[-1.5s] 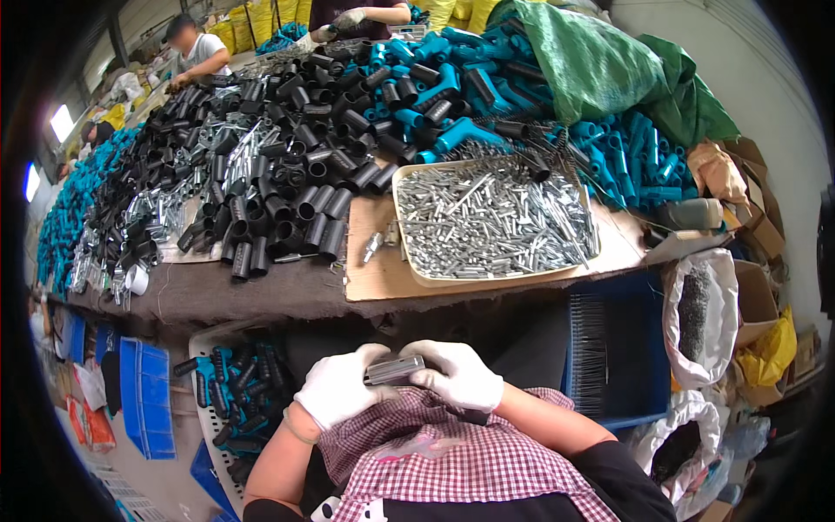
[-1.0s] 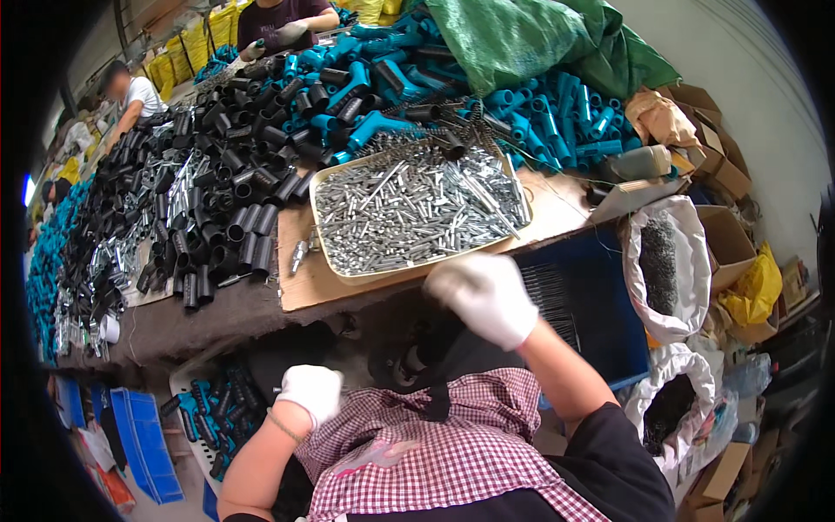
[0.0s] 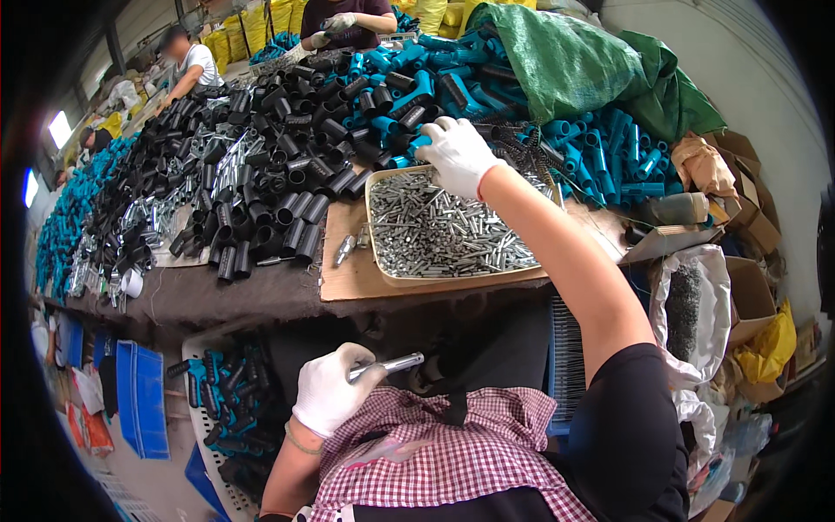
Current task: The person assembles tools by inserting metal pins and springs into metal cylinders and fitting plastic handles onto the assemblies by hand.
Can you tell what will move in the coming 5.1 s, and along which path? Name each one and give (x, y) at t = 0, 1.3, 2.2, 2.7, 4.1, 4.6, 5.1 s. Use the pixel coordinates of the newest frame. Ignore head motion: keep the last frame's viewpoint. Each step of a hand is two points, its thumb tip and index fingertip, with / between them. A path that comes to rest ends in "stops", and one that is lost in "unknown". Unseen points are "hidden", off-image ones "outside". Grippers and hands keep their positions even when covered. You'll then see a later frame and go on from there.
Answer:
slotted metal cylinder: (388, 367) (408, 378) (411, 375) (400, 367) (368, 389) (374, 395) (391, 394)
thin metal rod: hidden hidden hidden (585, 339) (434, 358) (427, 370) hidden
left hand: (379, 371)/(367, 363) (391, 372)/(387, 359) (401, 384)/(403, 368) (394, 382)/(392, 365) (368, 405)/(363, 381) (377, 410)/(372, 385) (386, 411)/(383, 387)
right hand: (437, 170)/(426, 158) (438, 358)/(424, 360) (561, 367)/(562, 359) (579, 339)/(582, 333) (433, 363)/(436, 354) (415, 380)/(421, 369) (436, 360)/(405, 358)

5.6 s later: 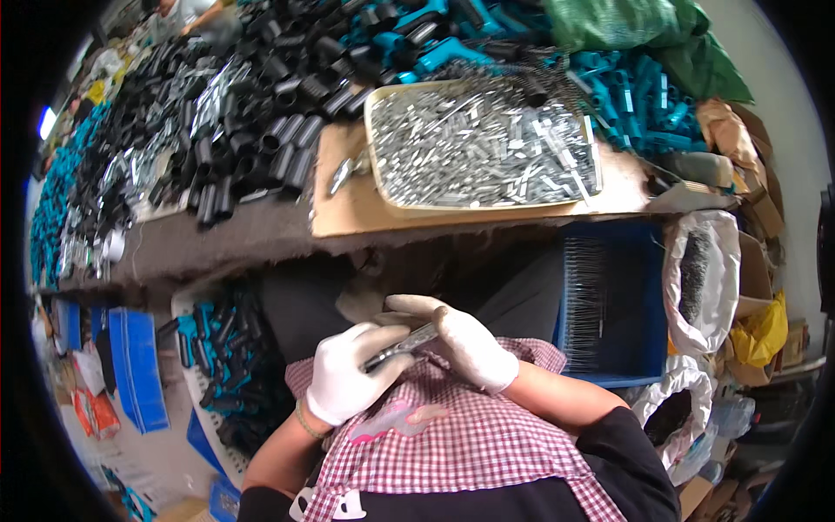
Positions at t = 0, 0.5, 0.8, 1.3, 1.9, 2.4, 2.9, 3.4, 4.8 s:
slotted metal cylinder: (402, 346) (387, 323) (397, 330) (409, 312) (403, 364) (326, 332) (362, 367) (370, 368) hidden
teal plastic sleeve: hidden hidden hidden hidden (382, 279) (425, 301) (424, 332) (397, 359) (382, 344)
left hand: (405, 360)/(401, 332) (379, 346)/(374, 321) (401, 351)/(388, 325) (411, 330)/(404, 298) (401, 382)/(402, 350) (327, 353)/(319, 324) (372, 382)/(369, 350) (395, 383)/(387, 341) (383, 373)/(371, 333)
right hand: (444, 312)/(393, 298) (637, 115)/(635, 114) (610, 98)/(613, 98) (680, 114)/(673, 97) (383, 297)/(361, 284) (446, 310)/(446, 287) (438, 353)/(439, 309) (401, 365)/(402, 330) (507, 136)/(505, 128)

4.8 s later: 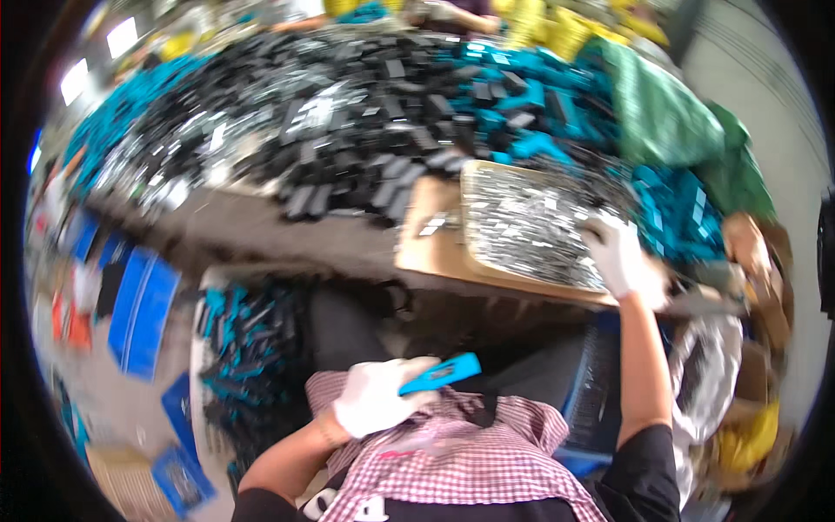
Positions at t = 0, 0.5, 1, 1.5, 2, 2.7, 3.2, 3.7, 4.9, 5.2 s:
teal plastic sleeve: (441, 373) (455, 375) (449, 370) (430, 386) (448, 392) (455, 358) (454, 356) (450, 353) (446, 375) (443, 369)
left hand: (434, 398)/(433, 362) (452, 397)/(449, 364) (445, 393)/(442, 358) (444, 398)/(436, 370) (449, 411)/(447, 381) (434, 380)/(441, 345) (437, 381)/(442, 343) (432, 376)/(435, 337) (439, 385)/(460, 333) (435, 382)/(452, 327)
right hand: (584, 233)/(583, 226) (561, 243)/(562, 240) (566, 237)/(568, 232) (454, 385)/(456, 373) (464, 402)/(469, 393) (523, 244)/(534, 243) (542, 230)/(547, 227) (483, 312)/(481, 307) (462, 369)/(458, 357) (460, 384)/(452, 349)

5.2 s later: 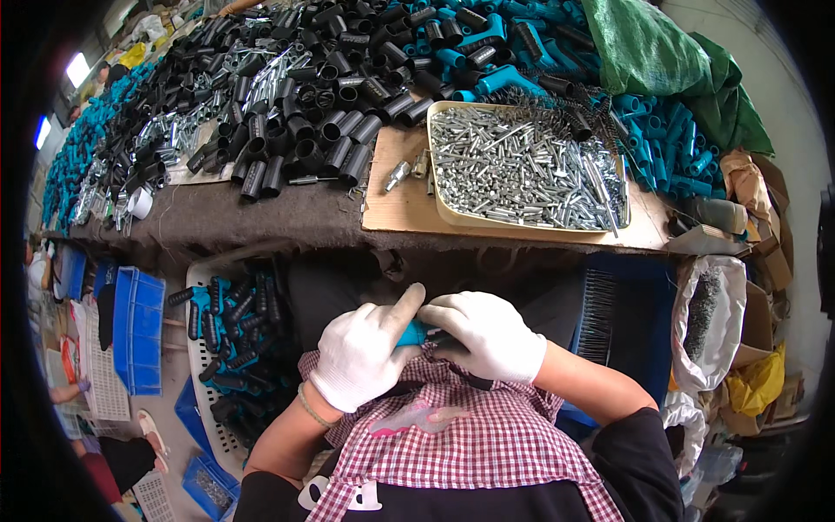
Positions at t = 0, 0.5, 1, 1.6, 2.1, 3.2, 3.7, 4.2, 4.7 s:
slotted metal cylinder: hidden hidden hidden hidden hidden (370, 371) (340, 361) (337, 340) (332, 341)
teal plastic sleeve: (415, 335) (423, 341) (437, 306) (435, 303) (434, 271) (387, 295) (338, 285) (330, 266) (337, 270)
black plastic grip tube: hidden hidden hidden hidden hidden hidden hidden (355, 176) (357, 193)
left hand: (411, 350)/(416, 288) (427, 360)/(424, 303) (423, 339)/(422, 299) (425, 333)/(419, 290) (427, 309)/(427, 270) (361, 313)/(392, 290) (311, 297)/(342, 289) (310, 280)/(335, 270) (321, 284)/(335, 264)
right hand: (437, 349)/(421, 312) (445, 355)/(430, 321) (488, 219)/(494, 209) (542, 162)/(538, 156) (430, 300)/(450, 295) (413, 283)/(409, 263) (369, 163)/(361, 158) (372, 177)/(358, 165) (394, 183)/(360, 169)

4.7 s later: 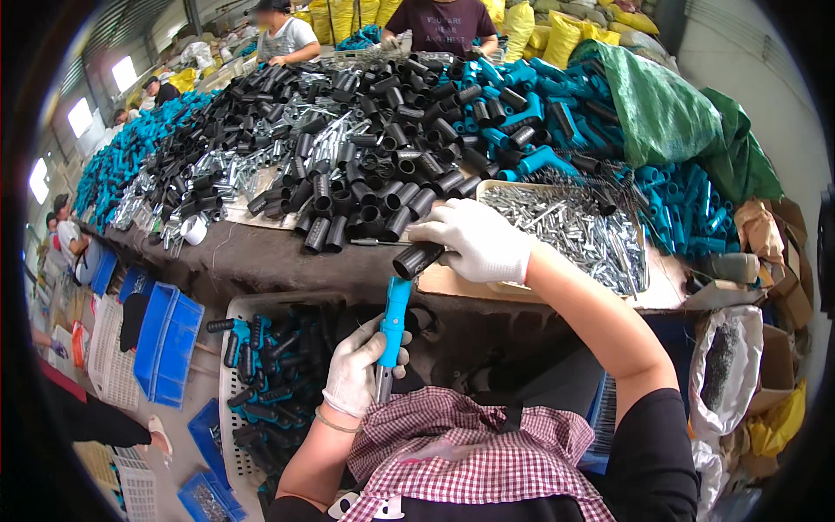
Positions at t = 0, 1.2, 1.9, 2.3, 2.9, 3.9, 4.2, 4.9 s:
slotted metal cylinder: (382, 382) (452, 414) hidden hidden hidden hidden hidden hidden
teal plastic sleeve: (394, 321) (473, 379) (486, 344) (479, 340) (477, 339) (438, 308) (438, 313) (393, 374)
black plastic grip tube: (419, 257) (489, 339) (471, 362) (466, 358) (464, 358) (423, 326) (424, 329) (417, 351)
coiled metal spring: hidden hidden hidden hidden (642, 191) (447, 292) (448, 298) (449, 320)
teal pistol-grip handle: (543, 161) (543, 161) (543, 161) (543, 161) (543, 161) (543, 161) (540, 159) (502, 288)
left hand: (381, 332)/(390, 316) (462, 365)/(477, 357) (490, 379)/(467, 348) (482, 375)/(460, 359) (480, 380)/(460, 346) (435, 344)/(421, 309) (437, 349)/(421, 314) (433, 379)/(412, 330)
right hand: (452, 251)/(423, 236) (511, 341)/(488, 301) (578, 274)/(578, 262) (649, 231)/(647, 228) (652, 187)/(647, 185) (553, 159)/(564, 153) (553, 171)/(565, 162) (507, 309)/(514, 261)

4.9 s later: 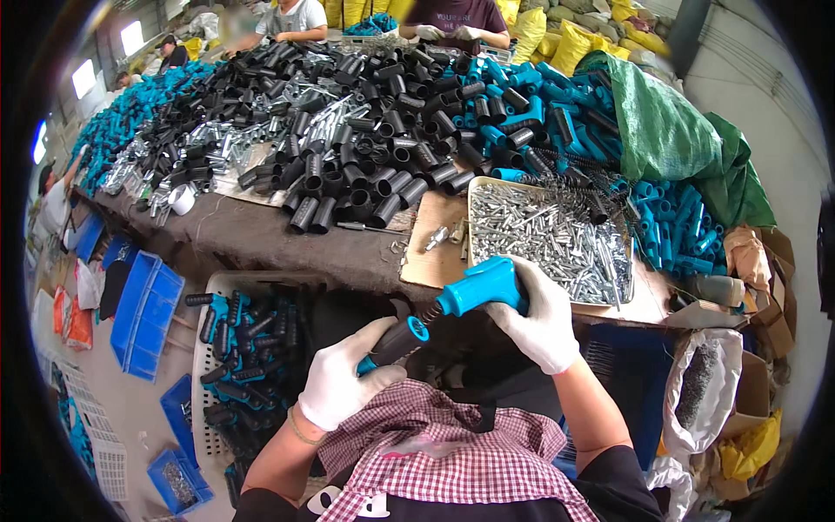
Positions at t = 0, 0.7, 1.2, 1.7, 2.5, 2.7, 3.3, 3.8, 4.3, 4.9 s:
slotted metal cylinder: hidden hidden hidden hidden hidden hidden hidden (461, 329) (454, 329) (439, 372)
teal plastic sleeve: (369, 364) (374, 429) hidden hidden hidden hidden hidden (468, 358) (471, 351) (466, 381)
black plastic grip tube: (395, 343) (423, 419) (404, 371) (433, 382) (417, 379) (440, 376) (435, 402) (476, 389) hidden hidden
teal pistol-grip handle: (487, 286) (492, 373) (468, 341) (505, 363) (472, 362) (502, 358) (469, 404) (485, 410) (534, 376) (526, 388)
silver metal nozzle: (436, 238) (436, 238) (436, 238) (436, 238) (436, 238) (436, 238) (436, 238) (436, 238) (419, 284) (403, 372)
left hand: (409, 373)/(392, 321) (403, 431)/(427, 413) (384, 402)/(381, 365) (404, 394)/(401, 368) (409, 386)/(408, 372) (404, 385)/(404, 366) (411, 400)/(404, 396) (411, 261)/(410, 251) (423, 287)/(425, 275) (413, 376)/(420, 365)
right hand: (491, 308)/(501, 260) (488, 417)/(454, 421) (542, 275)/(491, 255) (539, 301)/(508, 267) (518, 378)/(494, 348) (531, 292)/(504, 310) (447, 364)/(452, 354) (449, 373)/(453, 357) (455, 358)/(459, 316) (442, 400)/(447, 366)

